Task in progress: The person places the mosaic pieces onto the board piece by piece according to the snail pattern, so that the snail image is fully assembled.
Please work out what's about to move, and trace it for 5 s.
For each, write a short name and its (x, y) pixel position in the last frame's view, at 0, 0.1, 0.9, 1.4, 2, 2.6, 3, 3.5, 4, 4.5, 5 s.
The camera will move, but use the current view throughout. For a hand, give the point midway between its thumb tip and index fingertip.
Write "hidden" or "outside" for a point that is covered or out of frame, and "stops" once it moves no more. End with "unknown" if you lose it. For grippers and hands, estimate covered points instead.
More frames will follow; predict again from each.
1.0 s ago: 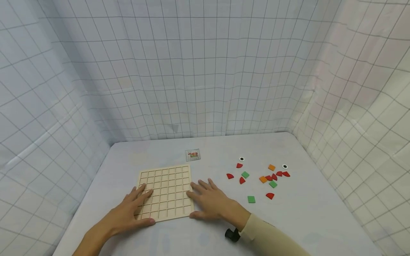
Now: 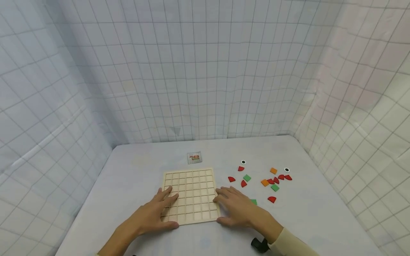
wooden grid board: (190, 196) (192, 195) (211, 197) (214, 197) stops
white eye tile with black dot: (243, 162) (243, 162) (243, 162) (243, 162) (243, 162) (243, 162) (243, 162) (243, 162) (242, 162) (225, 168) (207, 180)
red quarter-circle tile: (231, 179) (231, 179) (237, 179) (240, 180) stops
left hand: (173, 209) (175, 210) (193, 212) stops
right hand: (209, 211) (211, 211) (233, 212) (234, 210) (236, 173) (237, 163) (236, 163) (236, 163) (234, 163) (218, 169) (199, 181)

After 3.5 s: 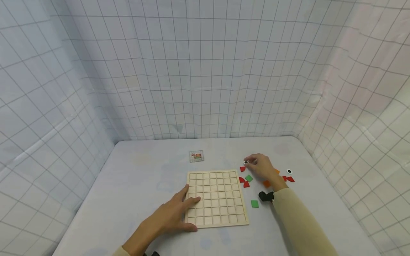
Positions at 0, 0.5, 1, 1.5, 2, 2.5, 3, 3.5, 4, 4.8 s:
white eye tile with black dot: (246, 162) (244, 162) (227, 168) (209, 179) (201, 181) stops
right hand: (238, 163) (236, 163) (220, 169) (201, 180) (193, 182) (193, 182) (193, 182) (193, 182) (204, 177) (238, 169)

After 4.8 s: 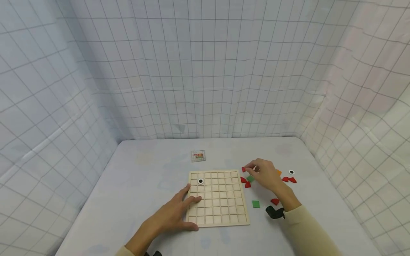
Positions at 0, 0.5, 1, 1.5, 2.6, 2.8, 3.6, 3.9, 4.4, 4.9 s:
white eye tile with black dot: (291, 172) (291, 172) (292, 172) (292, 172) (290, 170) (287, 169) (269, 169) (259, 170) (246, 172) (229, 176)
right hand: (239, 169) (264, 166) (282, 170) (284, 172) (283, 171) (280, 170) (261, 169) (252, 171) (238, 173) (222, 176)

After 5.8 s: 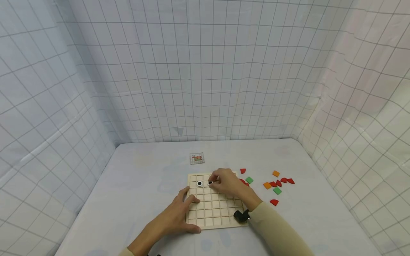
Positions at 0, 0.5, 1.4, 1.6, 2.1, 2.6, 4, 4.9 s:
right hand: (203, 184) (202, 183) (200, 183) (200, 184) (201, 183) (214, 175) (234, 172) (234, 167)

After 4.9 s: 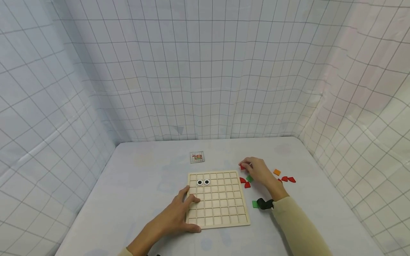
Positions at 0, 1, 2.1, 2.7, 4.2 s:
red quarter-circle tile: (242, 167) (211, 179) (199, 191) stops
right hand: (234, 166) (205, 178) (193, 187) (192, 190) (224, 182)

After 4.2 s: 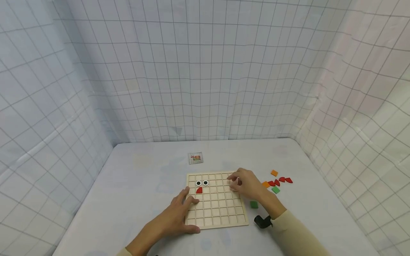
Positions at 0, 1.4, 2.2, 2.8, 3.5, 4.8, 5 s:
red quarter-circle tile: hidden (242, 181) (240, 180) (230, 180) (212, 186) (206, 190) (206, 190)
right hand: (223, 183) (233, 182) (233, 180) (222, 181) (204, 185) (199, 188) (198, 188)

